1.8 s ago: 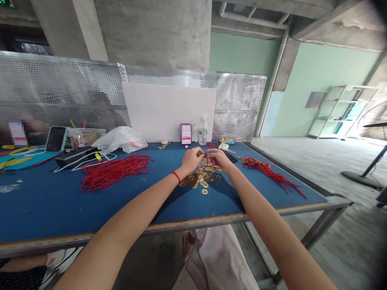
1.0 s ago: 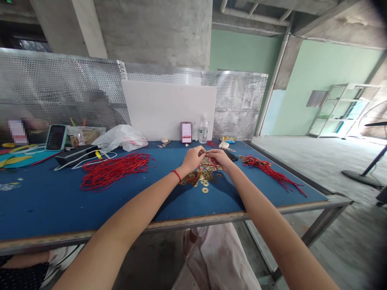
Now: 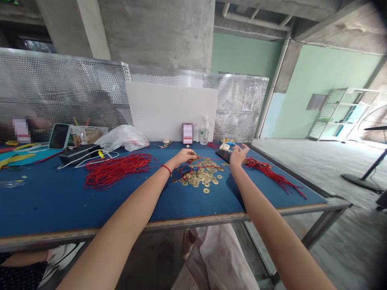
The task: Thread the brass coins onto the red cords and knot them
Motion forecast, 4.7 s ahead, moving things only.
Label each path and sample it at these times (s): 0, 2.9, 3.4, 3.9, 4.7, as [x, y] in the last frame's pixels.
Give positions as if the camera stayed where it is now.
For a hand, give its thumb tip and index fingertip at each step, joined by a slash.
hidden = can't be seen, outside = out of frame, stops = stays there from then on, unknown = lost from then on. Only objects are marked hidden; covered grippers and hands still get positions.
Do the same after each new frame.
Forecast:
red cord strung with brass coins: [196, 159] [197, 168] [199, 163] [197, 161] [198, 159]
left hand: [199, 158]/[196, 158] [201, 169]/[199, 168] [202, 165]/[200, 162] [201, 162]/[197, 157] [199, 157]/[198, 157]

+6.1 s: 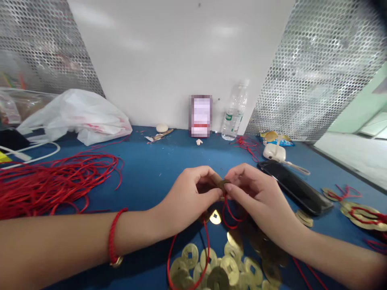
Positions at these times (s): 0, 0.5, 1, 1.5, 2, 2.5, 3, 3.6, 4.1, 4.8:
red cord strung with brass coins: [221, 188] [220, 179] [221, 180] [220, 173] [218, 172] [221, 175] [223, 177] stops
left hand: [227, 194]/[226, 192] [221, 179]/[218, 180] [224, 181]/[219, 184] [221, 171]/[216, 175] [221, 171]/[214, 176] [223, 174]/[216, 179] [226, 174]/[217, 179] [225, 178]/[218, 182] [224, 180]/[220, 182] [224, 181]/[220, 183]
right hand: [225, 184]/[226, 187] [224, 177]/[226, 178] [227, 176]/[226, 177] [228, 170]/[224, 166] [280, 127]/[277, 109] [232, 165]/[231, 169] [228, 174]/[223, 177] [229, 174]/[222, 174] [228, 179]/[221, 179] [228, 179]/[221, 180]

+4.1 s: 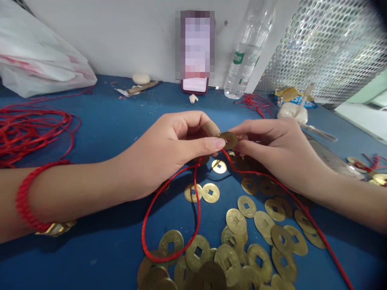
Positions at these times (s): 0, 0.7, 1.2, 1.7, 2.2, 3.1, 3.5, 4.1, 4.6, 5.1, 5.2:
red cord strung with brass coins: [226, 143] [226, 143] [226, 143] [226, 143] [225, 142] [224, 141] [226, 154] [210, 131] [204, 118] [201, 120] [201, 120]
left hand: [227, 143]/[219, 146] [227, 144]/[220, 147] [227, 143]/[219, 147] [227, 144]/[220, 146] [228, 139]/[219, 145] [230, 142]/[218, 148] [229, 159]/[219, 161] [214, 126]/[202, 139] [208, 116]/[200, 129] [204, 114]/[197, 130] [203, 115]/[198, 130]
right hand: [231, 142]/[220, 143] [231, 143]/[220, 144] [230, 142]/[222, 144] [231, 140]/[222, 141] [232, 138]/[221, 141] [231, 149]/[217, 136] [234, 147]/[233, 150] [367, 10]/[347, 21] [245, 164]/[227, 169] [341, 13]/[333, 10] unknown

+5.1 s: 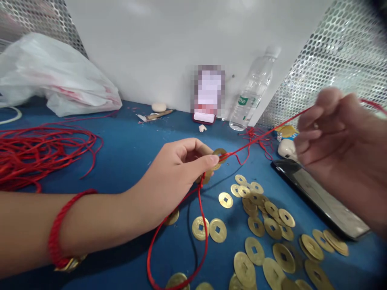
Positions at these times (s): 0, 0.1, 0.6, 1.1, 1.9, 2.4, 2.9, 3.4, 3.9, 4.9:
red cord strung with brass coins: [218, 160] [218, 160] [223, 165] [231, 171] [234, 174] [239, 184] [241, 186] [235, 190] [241, 191] [232, 186]
left hand: [221, 155]/[214, 167] [220, 156]/[214, 167] [224, 165]/[219, 173] [230, 170]/[224, 180] [230, 176]/[227, 183] [236, 182]/[235, 192] [236, 186]/[232, 196] [239, 202]/[236, 211] [240, 195]/[230, 202] [237, 179]/[234, 186]

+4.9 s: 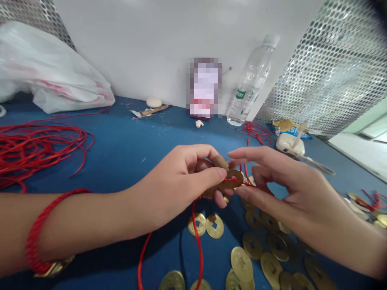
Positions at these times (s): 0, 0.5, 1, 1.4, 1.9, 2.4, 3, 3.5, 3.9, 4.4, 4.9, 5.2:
red cord strung with brass coins: [230, 180] [230, 178] [223, 170] [226, 172] [229, 177] [230, 180] [233, 184] [233, 187] [234, 190] [233, 187] stops
brass coin with square hole: [223, 195] [223, 195] [223, 195] [226, 205] [230, 211] [235, 196] [241, 176] [240, 182] [244, 183] [244, 181] [248, 182] [255, 177]
left hand: [234, 172]/[232, 180] [244, 182]/[239, 184] [233, 169]/[229, 175] [233, 173]/[235, 181] [233, 172]/[237, 181] [234, 180]/[234, 181] [237, 186]/[237, 191] [239, 184]/[233, 190] [239, 185]/[235, 192] [242, 182]/[237, 189] [250, 182]/[240, 194] [246, 175]/[244, 190]
right hand: [240, 186]/[230, 165] [241, 178]/[239, 175] [237, 200]/[238, 199] [234, 202]/[232, 198] [230, 214]/[229, 207] [257, 217]/[241, 235] [247, 182]/[244, 180] [245, 185]/[239, 180] [242, 194]/[241, 186] [241, 191]/[247, 186] [238, 190]/[239, 203] [244, 184]/[250, 201]

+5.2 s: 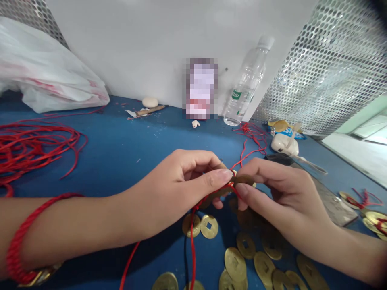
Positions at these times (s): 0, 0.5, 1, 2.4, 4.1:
red cord strung with brass coins: [224, 188] [225, 184] [224, 184] [229, 189] [214, 167]
brass coin with square hole: [244, 180] [244, 179] [238, 182] [235, 182] [224, 165]
left hand: [237, 177]/[235, 191] [229, 193]/[231, 192] [231, 194]/[225, 199] [237, 183]/[223, 194] [216, 169]/[207, 188]
right hand: [235, 185]/[241, 203] [236, 184]/[243, 202] [233, 188]/[232, 191] [233, 182]/[230, 194] unknown

